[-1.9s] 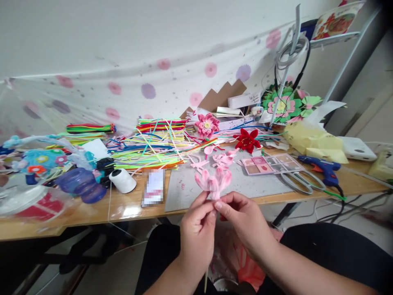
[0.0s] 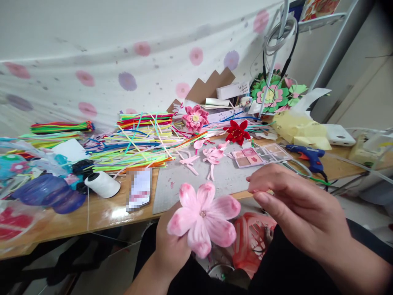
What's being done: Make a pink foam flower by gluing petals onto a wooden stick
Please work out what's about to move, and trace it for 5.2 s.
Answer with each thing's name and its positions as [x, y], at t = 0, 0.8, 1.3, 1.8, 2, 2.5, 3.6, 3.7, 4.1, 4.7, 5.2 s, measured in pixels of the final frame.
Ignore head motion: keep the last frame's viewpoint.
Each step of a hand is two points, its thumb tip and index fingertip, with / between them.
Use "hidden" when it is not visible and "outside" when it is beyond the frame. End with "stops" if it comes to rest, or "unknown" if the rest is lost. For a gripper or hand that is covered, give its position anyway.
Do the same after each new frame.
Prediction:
pink flower on wooden stick: [203, 216] [179, 180] [185, 172] [176, 164] [164, 152] [174, 134] [203, 128] [202, 128] [200, 127] [200, 126] [199, 130]
left hand: [184, 211]/[186, 213] [182, 189]/[194, 189] [200, 201]/[205, 198] [194, 187]/[201, 189] [183, 176]/[189, 173] [184, 155]/[189, 156] [206, 144]/[212, 145] [206, 144]/[212, 145] [205, 143]/[211, 144] [206, 143]/[211, 144] [202, 144]/[211, 148]
right hand: [257, 196]/[250, 197] [215, 217]/[213, 223] [199, 228]/[205, 248] [214, 207]/[213, 215] [233, 184]/[232, 191] [245, 172]/[244, 173] [232, 169]/[234, 175] [231, 170]/[233, 174] [232, 172]/[233, 172] [235, 166]/[233, 171] [241, 172]/[236, 181]

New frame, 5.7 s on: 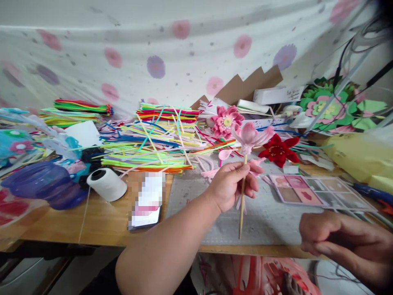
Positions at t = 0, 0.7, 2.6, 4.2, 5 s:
pink flower on wooden stick: [249, 138] [249, 136] [254, 139] [265, 147] [277, 170]
left hand: [250, 165]/[261, 173] [250, 163]/[263, 167] [262, 171]/[263, 172] [257, 159]/[258, 163] [275, 185]/[262, 188]

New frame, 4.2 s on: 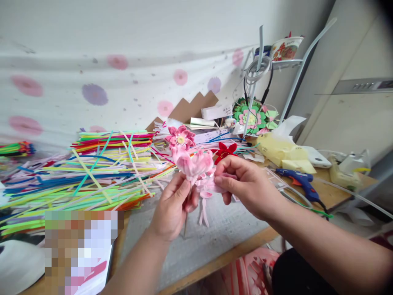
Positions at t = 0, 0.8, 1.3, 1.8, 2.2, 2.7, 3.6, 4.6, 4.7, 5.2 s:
pink flower on wooden stick: [195, 167] [200, 188] [204, 197] [212, 203] [227, 220] [197, 226] [193, 240] [197, 234] [195, 236] [192, 237]
blue hot glue gun: [301, 181] [301, 181] [301, 181] [301, 181] [301, 181] [301, 181] [320, 182] outside outside outside
left hand: [191, 180]/[195, 181] [205, 200]/[198, 206] [198, 204]/[190, 211] [215, 217]/[213, 221] [231, 238]/[246, 256] [204, 248]/[211, 253] [205, 267]/[216, 263] [199, 265]/[208, 279] [198, 270]/[205, 278] [197, 270]/[197, 271]
right hand: [213, 178]/[220, 178] [218, 203]/[222, 176] [230, 194]/[220, 169] [253, 220]/[228, 183] [263, 238]/[245, 208] [231, 215]/[227, 199] [317, 182]/[337, 191] outside outside outside

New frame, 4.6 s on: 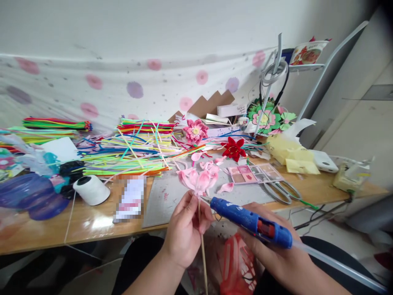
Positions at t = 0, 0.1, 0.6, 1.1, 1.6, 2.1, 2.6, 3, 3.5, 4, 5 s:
pink flower on wooden stick: [199, 181] [197, 181] [196, 183] [194, 183] [181, 179] [182, 180] [181, 180] [178, 182] [194, 186] [201, 194] [198, 203]
blue hot glue gun: [252, 222] [250, 223] [245, 221] [244, 221] [304, 169] [303, 167] [302, 172] [301, 177] stops
pink petal: [226, 188] [226, 188] [226, 188] [226, 188] [226, 188] [226, 188] [226, 188] [218, 190] [210, 199] [215, 197] [217, 196]
left hand: [198, 196]/[202, 202] [197, 197]/[200, 201] [196, 198]/[196, 199] [194, 198]/[194, 196] [184, 191]/[181, 191] [184, 191]/[183, 191] [183, 194]/[181, 193] [182, 198]/[180, 198] [196, 200]/[193, 204] [202, 206]/[199, 209] [198, 216]/[194, 214]
right hand: [242, 228]/[239, 228] [240, 229]/[239, 232] [238, 226]/[237, 228] [238, 226]/[238, 231] [292, 173]/[290, 181] [299, 172]/[303, 172] [275, 170]/[277, 171] [223, 189]/[220, 191] [214, 199]/[214, 200] [221, 195]/[219, 202] [208, 206]/[212, 213]

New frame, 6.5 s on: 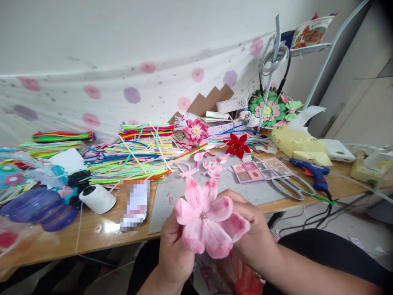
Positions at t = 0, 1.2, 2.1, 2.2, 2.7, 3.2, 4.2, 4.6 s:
pink flower on wooden stick: [206, 217] [176, 183] [192, 194] [197, 198] [194, 185] [184, 189] [195, 184] [194, 185]
blue hot glue gun: [313, 171] [313, 171] [313, 171] [313, 171] [313, 171] [320, 164] [265, 227] [265, 226]
pink petal: hidden [240, 170] [227, 186] stops
left hand: [203, 229]/[197, 223] [183, 196]/[179, 191] [195, 208]/[195, 209] [203, 213]/[200, 215] [203, 200]/[202, 203] [188, 207]/[194, 200] [199, 201]/[203, 203] [198, 202]/[203, 204]
right hand: [206, 229]/[212, 232] [240, 169]/[246, 175] [238, 182]/[232, 183] [240, 182]/[232, 180] [320, 165]/[328, 173] [310, 164]/[324, 171] [247, 233]/[258, 239] [248, 229]/[263, 240]

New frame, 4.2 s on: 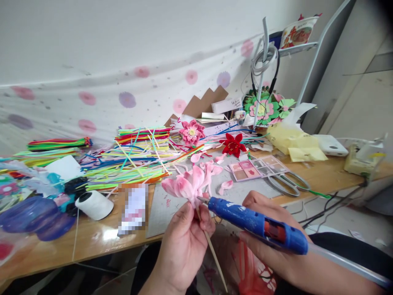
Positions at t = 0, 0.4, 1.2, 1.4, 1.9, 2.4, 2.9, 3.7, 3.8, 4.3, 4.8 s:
pink flower on wooden stick: [189, 185] [188, 186] [173, 186] [166, 188] [166, 189] [169, 187] [184, 186] [194, 188] [187, 189] [193, 217] [187, 212]
blue hot glue gun: [258, 225] [257, 223] [294, 166] [316, 157] [309, 161] [301, 165] stops
pink petal: [226, 186] [226, 186] [226, 186] [226, 186] [226, 186] [217, 182] [208, 194] [211, 193] [207, 187] [229, 204] [218, 206]
left hand: [193, 202]/[197, 203] [192, 203]/[197, 205] [181, 198]/[188, 194] [174, 199]/[180, 194] [171, 199]/[180, 195] [173, 199]/[179, 199] [187, 200]/[193, 203] [197, 203]/[201, 204] [190, 202]/[193, 204] unknown
right hand: [241, 231]/[251, 237] [241, 228]/[256, 237] [285, 175]/[285, 177] [306, 155]/[303, 158] [276, 160]/[276, 158] [219, 186]/[218, 187] [211, 195]/[205, 197] [217, 193]/[214, 204] [217, 198]/[212, 175] [203, 221]/[204, 223] [199, 223]/[203, 227]

